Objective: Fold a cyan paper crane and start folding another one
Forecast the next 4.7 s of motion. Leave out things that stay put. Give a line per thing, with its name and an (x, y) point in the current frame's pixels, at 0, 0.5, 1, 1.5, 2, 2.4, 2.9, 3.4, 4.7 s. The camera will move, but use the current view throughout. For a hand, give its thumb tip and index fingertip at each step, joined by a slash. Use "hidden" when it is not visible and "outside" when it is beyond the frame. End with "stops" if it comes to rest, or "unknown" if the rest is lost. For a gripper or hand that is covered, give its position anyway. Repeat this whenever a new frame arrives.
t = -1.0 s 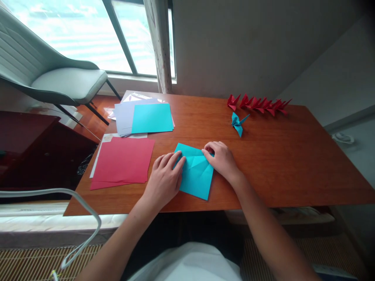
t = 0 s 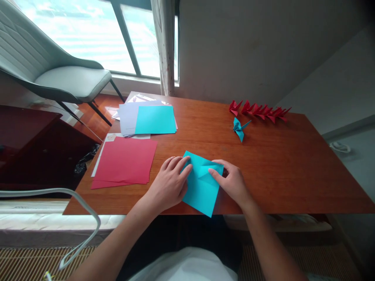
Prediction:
creased cyan origami paper: (201, 182) (200, 183) (197, 182) stops
left hand: (186, 180)/(193, 169) (188, 175)/(193, 165) (192, 176)/(190, 159) (193, 177)/(189, 159) (192, 177)/(188, 159) (191, 176)/(188, 160) (190, 175)/(188, 160) (190, 174)/(189, 159) (196, 191)/(197, 172)
right hand: (209, 169)/(209, 164) (211, 170)/(209, 167) (210, 176)/(201, 164) (209, 178)/(197, 170) (205, 182)/(197, 176) (204, 186)/(196, 182) (206, 188)/(196, 185) stops

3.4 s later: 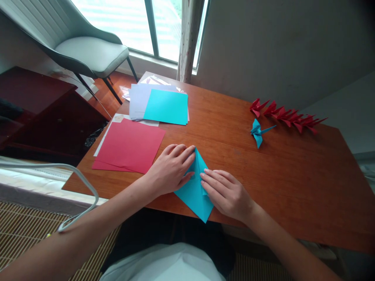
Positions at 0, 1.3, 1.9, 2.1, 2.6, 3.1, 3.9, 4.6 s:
left hand: (195, 172)/(196, 156) (199, 192)/(203, 171) (200, 191)/(202, 170) (199, 190)/(202, 170) (198, 190)/(203, 168) (196, 190)/(204, 173) (193, 190)/(199, 180) (193, 189)/(201, 177)
right hand: (209, 191)/(200, 186) (207, 192)/(200, 186) (208, 194)/(199, 187) (208, 194)/(199, 187) (202, 157)/(201, 155) (199, 154)/(200, 154) stops

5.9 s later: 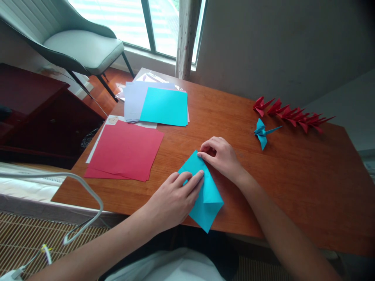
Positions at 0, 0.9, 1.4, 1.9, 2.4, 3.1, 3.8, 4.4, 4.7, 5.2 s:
right hand: (198, 153)/(202, 153) (203, 162)/(207, 159) (195, 147)/(202, 149) (199, 160)/(207, 157) (205, 167)/(209, 159) (206, 166)/(209, 160) (197, 149)/(207, 151) (206, 170)/(207, 156) (199, 155)/(206, 149) (197, 143)/(205, 143)

